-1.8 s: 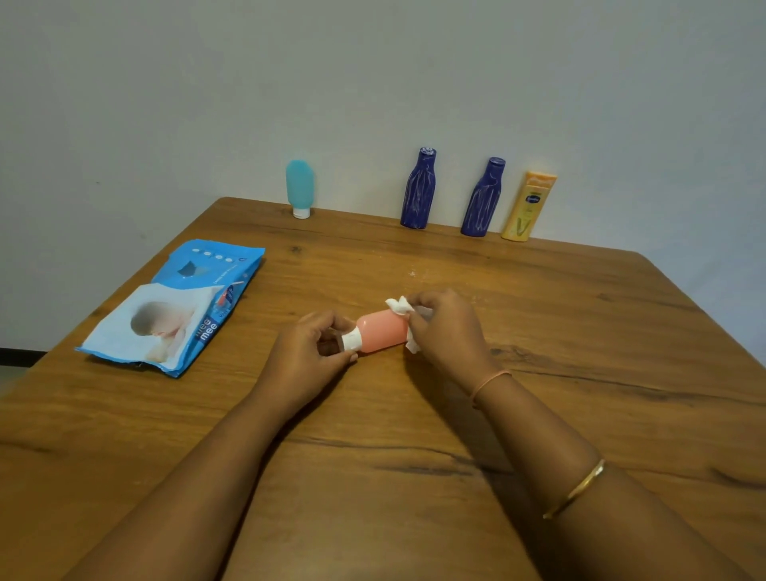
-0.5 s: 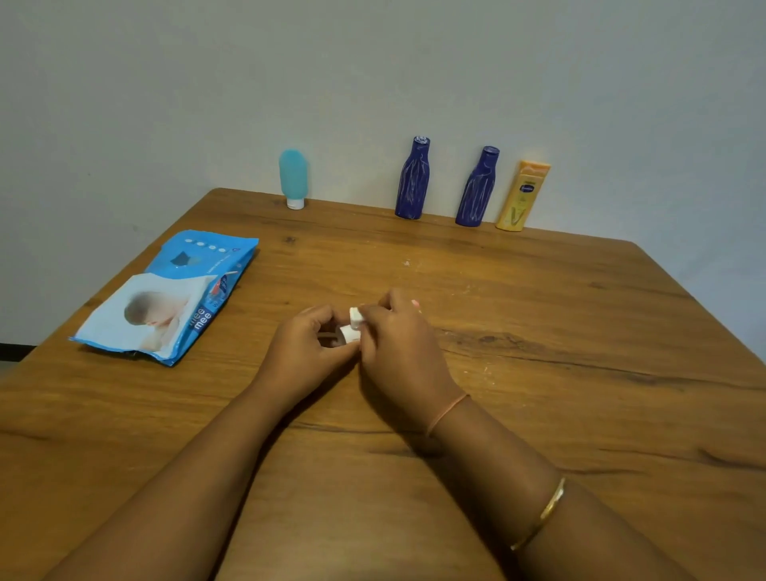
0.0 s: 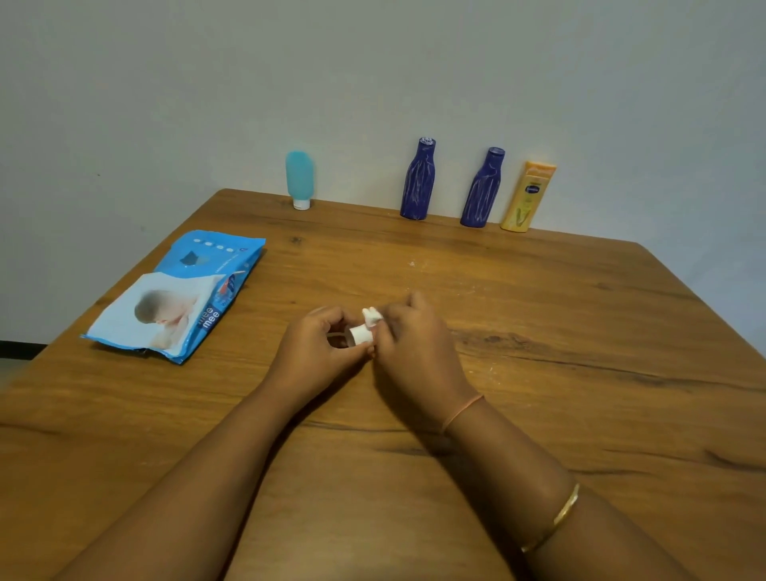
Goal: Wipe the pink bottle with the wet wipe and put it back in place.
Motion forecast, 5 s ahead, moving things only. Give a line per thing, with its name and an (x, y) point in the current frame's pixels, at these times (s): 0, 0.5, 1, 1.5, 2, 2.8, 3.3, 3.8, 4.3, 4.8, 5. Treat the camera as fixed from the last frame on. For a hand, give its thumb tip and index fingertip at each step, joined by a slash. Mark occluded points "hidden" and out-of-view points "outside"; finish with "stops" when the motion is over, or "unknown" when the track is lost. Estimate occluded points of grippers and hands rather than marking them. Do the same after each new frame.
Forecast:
pink bottle with white cap: (378, 331) (376, 329) (381, 339) (385, 342) (389, 337) (385, 337) (391, 330) (387, 323) (386, 334) (382, 338) (397, 334)
white wet wipe: (372, 316) (365, 322) (374, 320) (378, 318) (385, 313) (397, 306) (416, 313) (423, 291) (379, 324) (371, 317) (423, 322)
left hand: (372, 347)/(366, 329) (375, 341)/(369, 317) (380, 352)/(372, 324) (377, 357)/(369, 331) (372, 358)/(370, 332) (375, 354)/(372, 332) (379, 342)/(364, 305) (374, 346)/(362, 316) (375, 348)/(366, 331) (377, 349)/(370, 335) (378, 356)/(379, 334)
right hand: (379, 312)/(372, 303) (373, 319)/(366, 317) (380, 323)/(373, 312) (390, 317)/(382, 313) (397, 317)/(386, 299) (392, 325)/(385, 313) (426, 311)/(415, 300) (428, 271)/(429, 257) (365, 332)/(372, 323) (377, 342)/(357, 325) (434, 321)/(418, 303)

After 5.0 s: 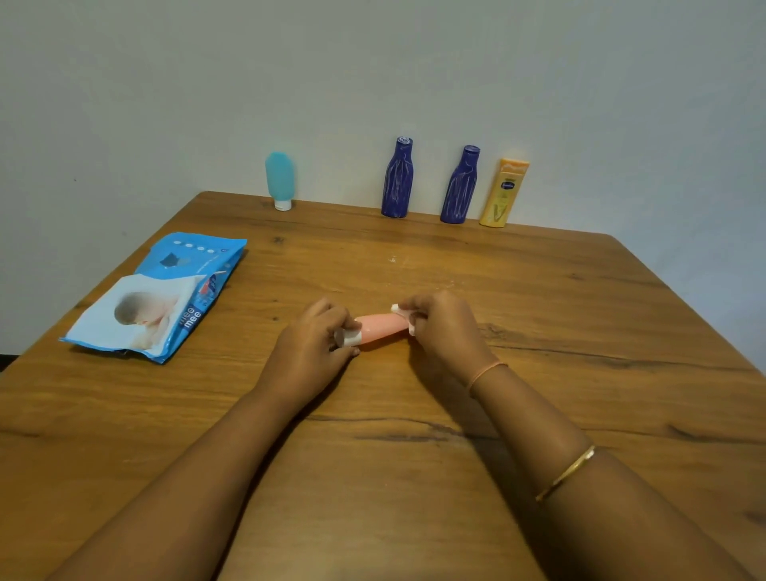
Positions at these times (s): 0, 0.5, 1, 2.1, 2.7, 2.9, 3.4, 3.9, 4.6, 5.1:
pink bottle with white cap: (377, 327) (380, 331) (374, 334) (374, 317) (358, 326) (363, 323) (352, 319) (347, 324) (333, 334) (335, 317)
white wet wipe: (402, 315) (404, 314) (365, 310) (381, 301) (359, 285) (380, 277) (348, 283) (359, 299) (336, 293) (360, 291)
left hand: (359, 349)/(359, 328) (362, 356)/(357, 326) (360, 349)/(363, 327) (362, 329)/(352, 294) (351, 305)/(336, 275) (368, 316)/(347, 265) (370, 320)/(363, 285) (367, 324)/(366, 302) (343, 306)/(345, 293) (354, 324)/(348, 285)
right hand: (413, 314)/(397, 297) (412, 314)/(403, 298) (376, 318)/(364, 300) (392, 292)/(380, 281) (360, 290)/(358, 258) (374, 280)/(375, 248) (360, 275)/(339, 257) (365, 323)/(358, 293) (362, 311)/(342, 286) (349, 296)/(346, 277)

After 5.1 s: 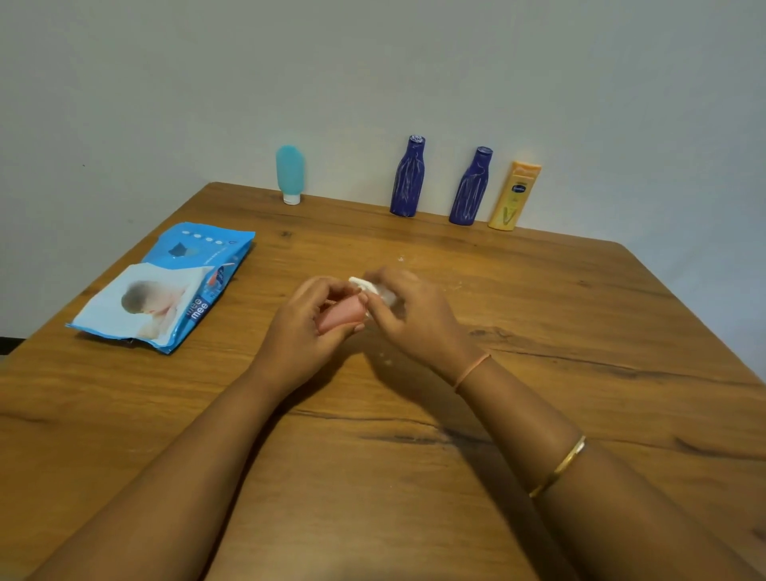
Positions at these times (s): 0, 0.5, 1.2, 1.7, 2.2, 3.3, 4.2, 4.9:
pink bottle with white cap: (343, 314) (349, 314) (340, 299) (321, 295) (330, 304) (336, 290) (331, 289) (353, 265)
white wet wipe: (370, 289) (369, 297) (368, 283) (348, 292) (334, 294) (351, 305) (405, 301) (404, 276)
left hand: (363, 322)/(358, 282) (367, 329)/(348, 285) (361, 303)/(338, 275) (308, 271)/(340, 272) (313, 277)/(339, 280) (341, 282)/(356, 281) (321, 277)/(316, 273) (343, 277)/(332, 256)
right hand: (359, 294)/(357, 275) (356, 305)/(355, 277) (368, 283)/(361, 286) (348, 299)/(340, 276) (353, 303)/(335, 285) (356, 324)/(350, 294) (414, 311)/(408, 303) (375, 272)/(383, 273)

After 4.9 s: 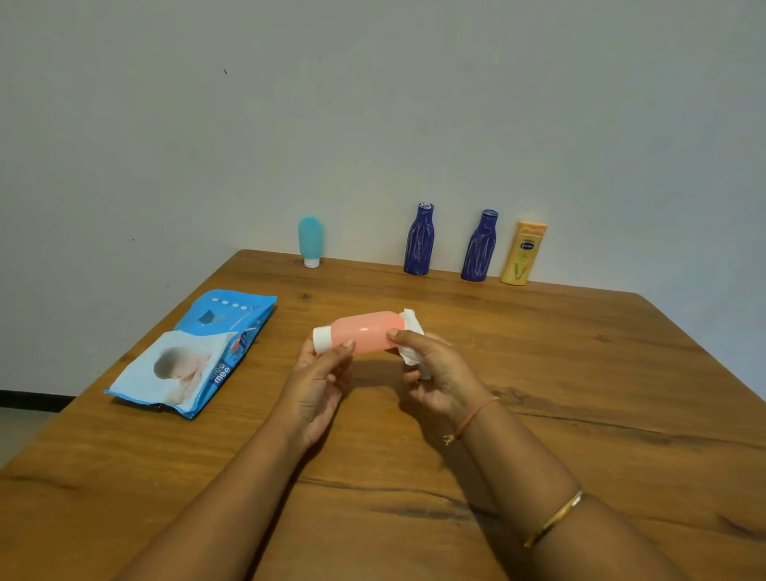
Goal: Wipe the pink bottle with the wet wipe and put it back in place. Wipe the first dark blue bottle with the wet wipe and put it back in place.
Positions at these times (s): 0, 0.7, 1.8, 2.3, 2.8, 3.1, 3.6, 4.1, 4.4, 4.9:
pink bottle with white cap: (363, 332) (365, 290) (354, 241) stops
white wet wipe: (413, 339) (406, 279) (373, 246) (368, 249) (370, 253) (372, 256) (400, 260) (448, 259) (453, 256) (462, 256)
left hand: (354, 343)/(344, 322) (347, 316)/(342, 304) (361, 264)/(346, 256) (355, 261)/(346, 255) (352, 259)/(342, 249) (352, 262)/(335, 248) (376, 277)/(361, 263) (425, 245)/(404, 228) (429, 241)/(407, 228) (428, 249)/(407, 243)
right hand: (385, 337)/(394, 336) (387, 273)/(395, 278) (357, 246)/(367, 244) (355, 249)/(365, 243) (359, 253)/(368, 250) (360, 256)/(370, 255) (396, 257)/(401, 256) (450, 259)/(454, 251) (455, 255)/(459, 248) (464, 253)/(469, 251)

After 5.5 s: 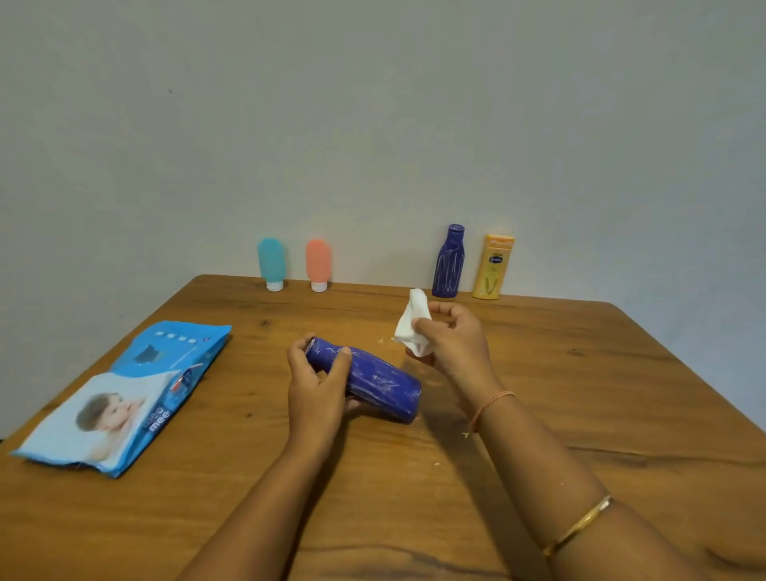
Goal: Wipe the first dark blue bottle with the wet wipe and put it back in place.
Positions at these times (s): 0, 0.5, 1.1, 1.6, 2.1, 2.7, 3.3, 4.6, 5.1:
white wet wipe: (414, 322) (391, 356) (336, 402) (313, 410) (313, 411) (346, 385) (328, 397) (370, 383) (305, 412)
dark blue bottle: (366, 379) (354, 406) (354, 411) (360, 412) (354, 410) (339, 423) (343, 415) (342, 409) (347, 406)
left hand: (348, 351)/(316, 327) (305, 404)/(302, 374) (310, 433)/(309, 404) (311, 439)/(312, 413) (321, 447)/(312, 416) (324, 453)/(321, 427) (324, 452)/(322, 421) (318, 429)/(314, 405) (315, 432)/(313, 418)
right hand: (414, 319)/(426, 299) (399, 350)/(402, 330) (345, 434)/(341, 407) (319, 422)/(313, 402) (319, 426)/(312, 409) (355, 407)/(345, 379) (342, 410)/(332, 398) (379, 394)/(373, 372) (314, 425)/(305, 406)

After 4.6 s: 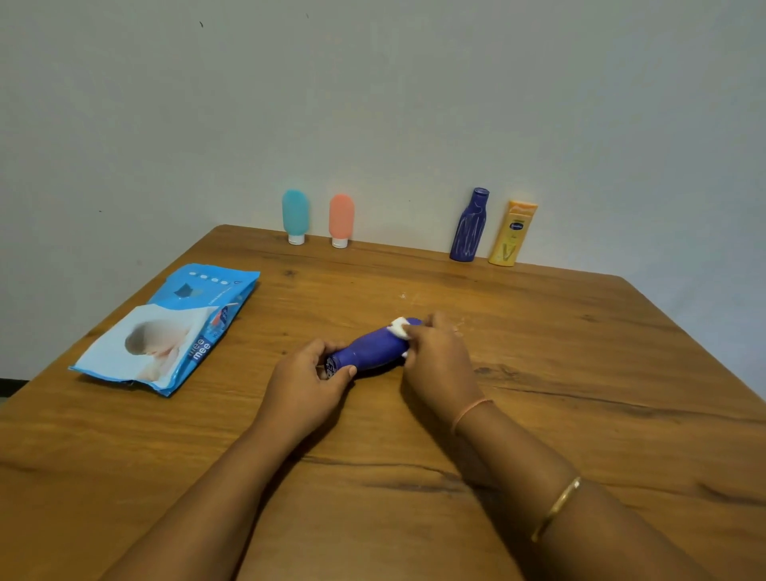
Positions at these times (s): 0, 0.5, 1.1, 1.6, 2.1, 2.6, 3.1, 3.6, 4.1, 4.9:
white wet wipe: (400, 328) (343, 349) (350, 346) (445, 318) (411, 311) (344, 337) (397, 309) (406, 311) (414, 316) (401, 319)
left hand: (354, 366)/(349, 344) (350, 368)/(350, 354) (354, 371)/(353, 354) (350, 360)/(343, 341) (339, 343)/(346, 336) (354, 359)/(348, 345) (353, 354)/(347, 338) (352, 353)/(344, 349) (348, 349)/(341, 359) (338, 342)/(338, 363)
right hand: (409, 339)/(402, 319) (353, 360)/(342, 344) (353, 360)/(343, 338) (452, 315)/(450, 297) (409, 292)/(409, 297) (355, 354)/(344, 334) (399, 329)/(394, 295) (410, 322)/(405, 306) (421, 328)/(413, 309) (406, 327)/(398, 316)

